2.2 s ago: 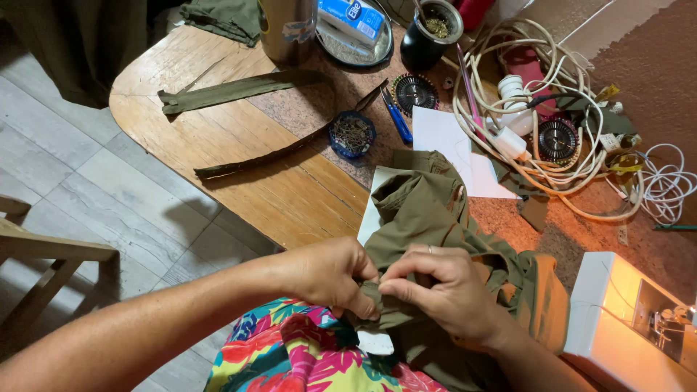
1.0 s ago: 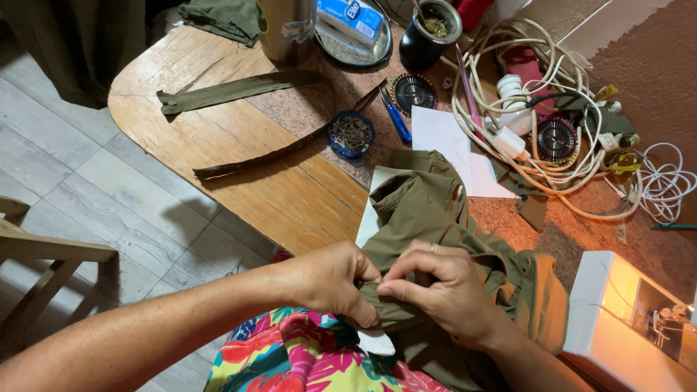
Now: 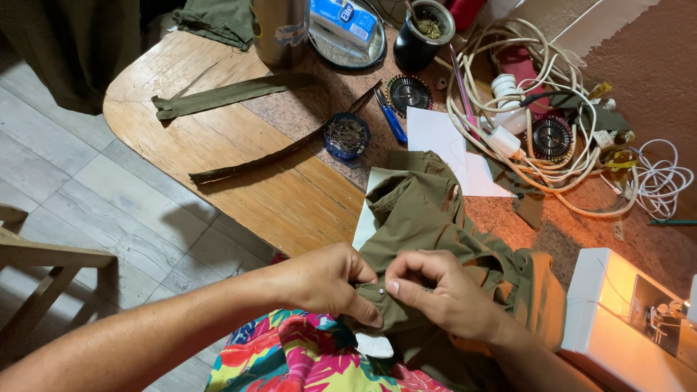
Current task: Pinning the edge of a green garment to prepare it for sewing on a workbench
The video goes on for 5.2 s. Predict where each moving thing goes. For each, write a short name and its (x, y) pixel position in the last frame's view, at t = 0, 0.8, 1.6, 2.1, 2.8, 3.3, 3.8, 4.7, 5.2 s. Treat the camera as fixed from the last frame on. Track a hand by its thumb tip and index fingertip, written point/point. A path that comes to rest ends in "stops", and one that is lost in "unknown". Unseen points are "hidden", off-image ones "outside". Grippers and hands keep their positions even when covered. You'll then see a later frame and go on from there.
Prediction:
olive green garment: (446, 267) (443, 266) (437, 271) (420, 274) stops
pearl-headed sewing pin: (381, 291) (356, 302) hidden hidden hidden hidden hidden hidden hidden
thin metal sewing pin: hidden hidden hidden hidden hidden hidden (353, 124) (386, 192) (409, 242)
left hand: (382, 323)/(374, 316) (348, 328)/(349, 314) (362, 334)/(339, 304) (371, 325)/(331, 303) (374, 319)/(342, 316) (375, 320)/(353, 319) (376, 321)/(354, 322) (375, 297)/(330, 303) (367, 304)/(364, 314)
right hand: (388, 284)/(392, 291) (405, 323)/(415, 319) (451, 214)/(446, 212) (353, 141)/(355, 138) (348, 145)/(353, 145) (351, 133)/(360, 135) (355, 127)/(360, 123) (414, 236)/(403, 233) (419, 244)/(405, 234)

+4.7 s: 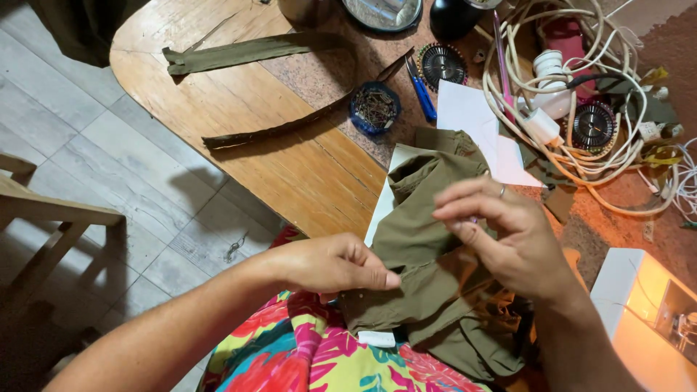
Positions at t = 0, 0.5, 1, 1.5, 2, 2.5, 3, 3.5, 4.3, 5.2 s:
olive green garment: (446, 267) (447, 265) (457, 264) (461, 264) (461, 262) stops
pearl-headed sewing pin: hidden hidden hidden (374, 287) (375, 283) (376, 282) (376, 277) (376, 276) stops
thin metal sewing pin: (418, 170) (441, 226) (426, 240) (411, 254) (395, 268) (391, 273) hidden hidden (402, 268) hidden
left hand: (399, 281)/(351, 284) (389, 288)/(385, 297) (390, 308)/(394, 306) (408, 310)/(391, 312) (413, 306)/(390, 309) (414, 305)/(404, 307) (412, 294)/(394, 299) (414, 294)/(405, 296) (415, 300)/(384, 302) (414, 300)/(404, 295)
right hand: (450, 220)/(438, 216) (452, 230)/(437, 217) (403, 252)/(397, 242) (408, 264)/(400, 258) (409, 269)/(398, 261) (409, 277)/(396, 268) (403, 263)/(395, 260) (401, 255)/(396, 255) (406, 269)/(407, 262) (402, 258)/(411, 264)

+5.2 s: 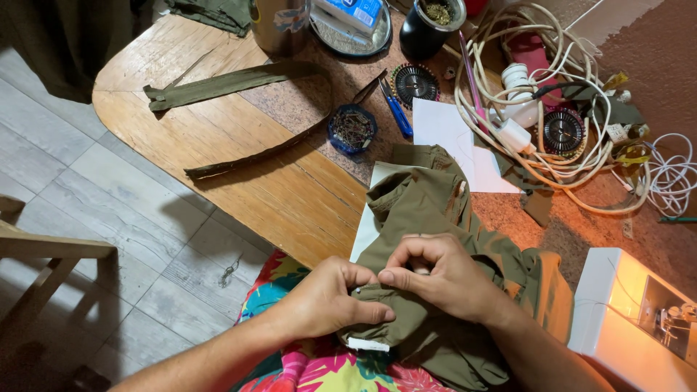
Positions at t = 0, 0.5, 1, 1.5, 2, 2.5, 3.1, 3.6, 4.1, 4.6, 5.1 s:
left hand: (395, 315)/(386, 311) (394, 315)/(395, 308) (392, 311)/(381, 308) (394, 311)/(386, 310) (394, 312)/(392, 308) (395, 315)/(392, 313) (393, 318)/(374, 319) (392, 315)/(381, 317) (394, 320)/(394, 315) (394, 326)/(387, 322) (393, 327)/(389, 320)
right hand: (381, 275)/(390, 280) (380, 276)/(387, 279) (382, 273)/(388, 279) (381, 270)/(385, 276) (377, 269)/(380, 277) (376, 286)/(386, 287) (378, 292)/(387, 288) (381, 306)/(392, 296) (376, 283)/(389, 282) (380, 293)/(385, 290) (393, 276)/(389, 284)

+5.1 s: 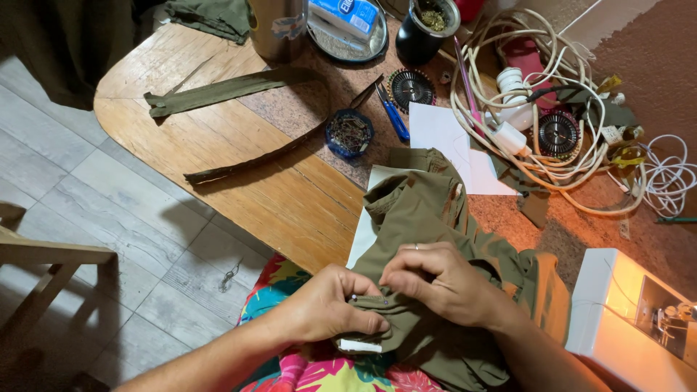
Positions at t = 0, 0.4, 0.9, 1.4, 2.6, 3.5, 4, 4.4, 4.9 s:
olive green garment: (440, 274) (439, 273) (440, 273) (440, 273) (438, 275) (432, 282) (444, 276) (420, 268) (371, 252)
pearl-headed sewing pin: (354, 297) (352, 299) (350, 302) (353, 306) (342, 319) hidden hidden hidden hidden
left hand: (390, 328)/(386, 321) (395, 326)/(383, 326) (394, 329)/(382, 328) (397, 338)/(376, 337) (349, 357)/(358, 349) (389, 328)/(340, 320) (384, 220)/(359, 251) (281, 90)/(271, 126) (104, 105)/(115, 141)
right hand: (388, 277)/(385, 285) (387, 299)/(391, 302) (385, 293)/(388, 300) (381, 283)/(390, 293) (416, 335)/(419, 323) (467, 317)/(495, 284) (412, 380)/(428, 338) (413, 363)/(405, 333) (389, 339)/(370, 309)

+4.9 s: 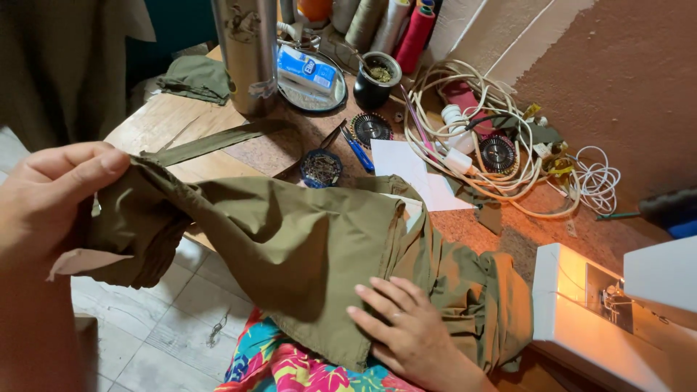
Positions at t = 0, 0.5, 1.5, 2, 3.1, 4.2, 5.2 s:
olive green garment: (343, 256) (383, 244) (361, 267) (345, 267) (366, 271) (365, 254) (374, 255)
left hand: (121, 154)/(128, 181) (173, 281)/(143, 290) (266, 301)/(264, 300) (258, 278)/(263, 288) (269, 307)/(276, 302) (273, 307)/(275, 306) (270, 311)/(266, 313)
right hand: (369, 337)/(349, 310) (602, 172)/(603, 162) (337, 160)/(333, 153) (321, 167)/(315, 159) (332, 208)/(327, 209) (269, 275)/(265, 266) (261, 277)/(258, 272)

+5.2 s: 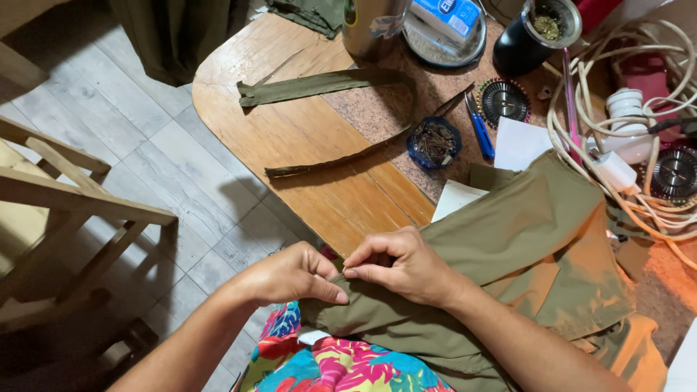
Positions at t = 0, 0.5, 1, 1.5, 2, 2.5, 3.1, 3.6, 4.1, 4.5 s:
olive green garment: (485, 283) (491, 281) (549, 308) outside (570, 340) (574, 342) (577, 342) (588, 346) (576, 342) (580, 343)
thin metal sewing pin: (342, 272) (344, 267) hidden hidden hidden (489, 264) (498, 276) (507, 289) (497, 282) (490, 278)
left hand: (341, 300)/(337, 301) (352, 292)/(346, 294) (474, 268)/(456, 261) outside (490, 311)/(487, 302) (494, 320)/(492, 309) (493, 319)/(483, 311) (496, 323)/(479, 314) (488, 314)/(474, 304) (497, 329)/(487, 321)
right hand: (346, 272)/(343, 266) (348, 263)/(345, 261) (482, 230)/(476, 230) outside (493, 268)/(485, 262) (496, 261)/(487, 258) (499, 268)/(497, 263) (507, 287)/(511, 281) (498, 266)/(492, 269) (495, 271)/(493, 272)

